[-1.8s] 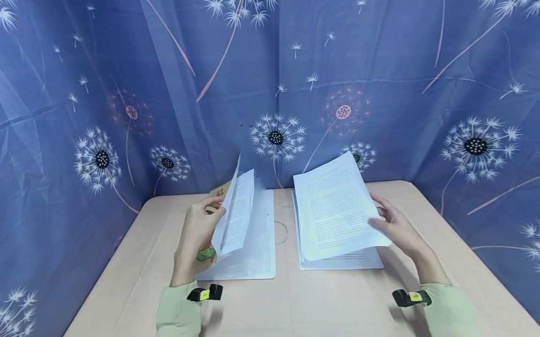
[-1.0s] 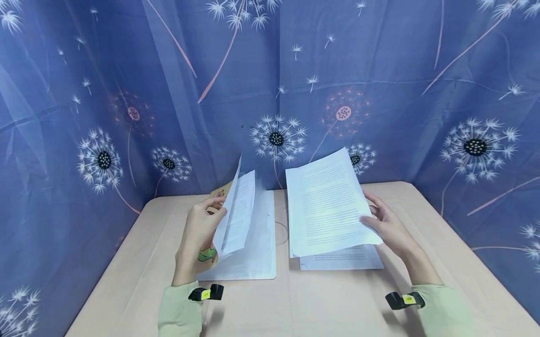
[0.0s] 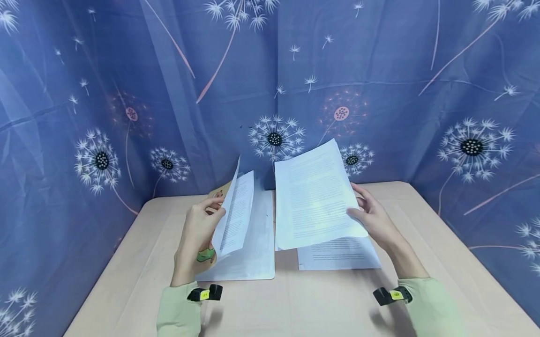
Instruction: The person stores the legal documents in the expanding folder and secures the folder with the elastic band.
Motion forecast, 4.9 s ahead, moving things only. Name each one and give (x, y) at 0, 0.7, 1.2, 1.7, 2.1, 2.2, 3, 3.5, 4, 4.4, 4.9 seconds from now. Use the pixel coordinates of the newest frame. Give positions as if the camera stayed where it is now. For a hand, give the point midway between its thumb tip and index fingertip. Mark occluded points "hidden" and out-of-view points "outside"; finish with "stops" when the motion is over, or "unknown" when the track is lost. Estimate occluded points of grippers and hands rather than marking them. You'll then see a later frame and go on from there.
printed white paper document: (316, 198) (303, 197) (296, 196) (294, 196) (293, 200) (292, 200) (295, 202) (288, 203) (279, 207) (271, 209) (266, 211)
right hand: (352, 195) (339, 195) (334, 196) (333, 195) (332, 200) (331, 200) (334, 203) (326, 203) (315, 205) (306, 206) (294, 209)

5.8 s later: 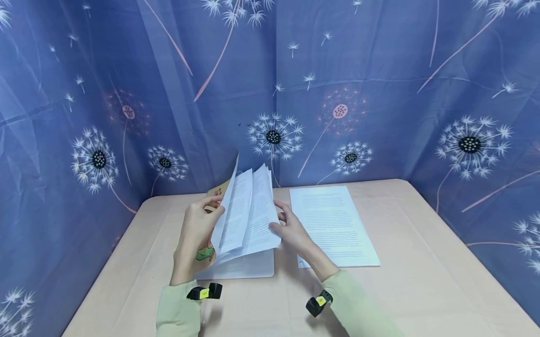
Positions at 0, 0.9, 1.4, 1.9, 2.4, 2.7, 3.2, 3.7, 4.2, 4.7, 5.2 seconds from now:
right hand: (275, 212) (260, 220) (253, 223) (251, 224) (253, 225) (252, 226) (262, 221) (277, 222) (297, 222) (315, 223) (330, 222)

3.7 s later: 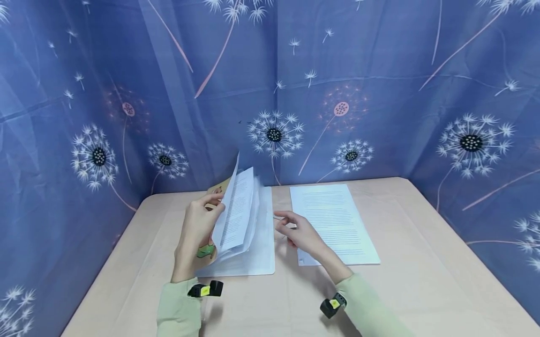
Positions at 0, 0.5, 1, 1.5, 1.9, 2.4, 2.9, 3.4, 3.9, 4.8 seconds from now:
right hand: (278, 220) (298, 221) (315, 221) (330, 220) (339, 220) (348, 218) (354, 220) (359, 222) (362, 224) (365, 224)

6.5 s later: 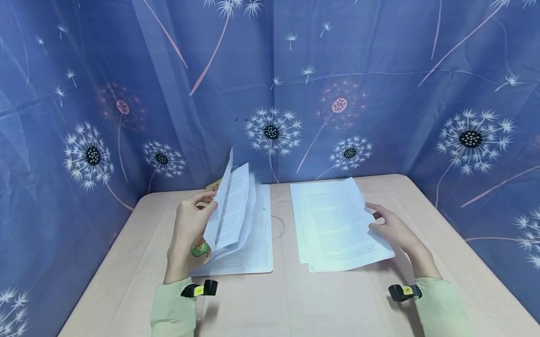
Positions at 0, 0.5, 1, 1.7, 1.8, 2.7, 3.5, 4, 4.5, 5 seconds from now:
printed white paper document: (341, 226) (344, 227) (333, 230) (341, 220) (341, 219) (338, 211) (323, 200) (308, 193) (294, 195) (284, 200)
right hand: (371, 214) (370, 214) (365, 215) (371, 203) (371, 202) (373, 193) (358, 182) (345, 179) (331, 181) (320, 186)

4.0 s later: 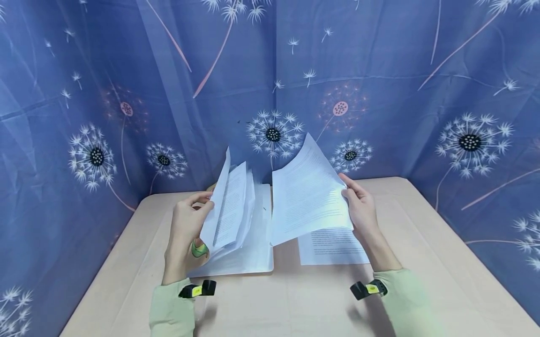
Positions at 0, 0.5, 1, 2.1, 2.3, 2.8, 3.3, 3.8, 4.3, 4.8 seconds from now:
printed white paper document: (309, 195) (296, 197) (286, 202) (275, 210) (274, 212) (274, 213) (274, 216) (274, 221) (273, 216) (270, 211)
right hand: (346, 181) (332, 182) (321, 188) (303, 197) (300, 200) (301, 201) (305, 207) (307, 216) (302, 208) (298, 200)

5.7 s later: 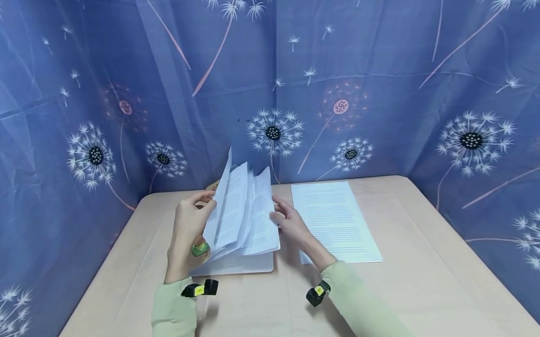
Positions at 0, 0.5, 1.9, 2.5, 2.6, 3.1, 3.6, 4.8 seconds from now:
right hand: (275, 204) (262, 217) (269, 217) (300, 216) (306, 216) (326, 215) (346, 215) (365, 223)

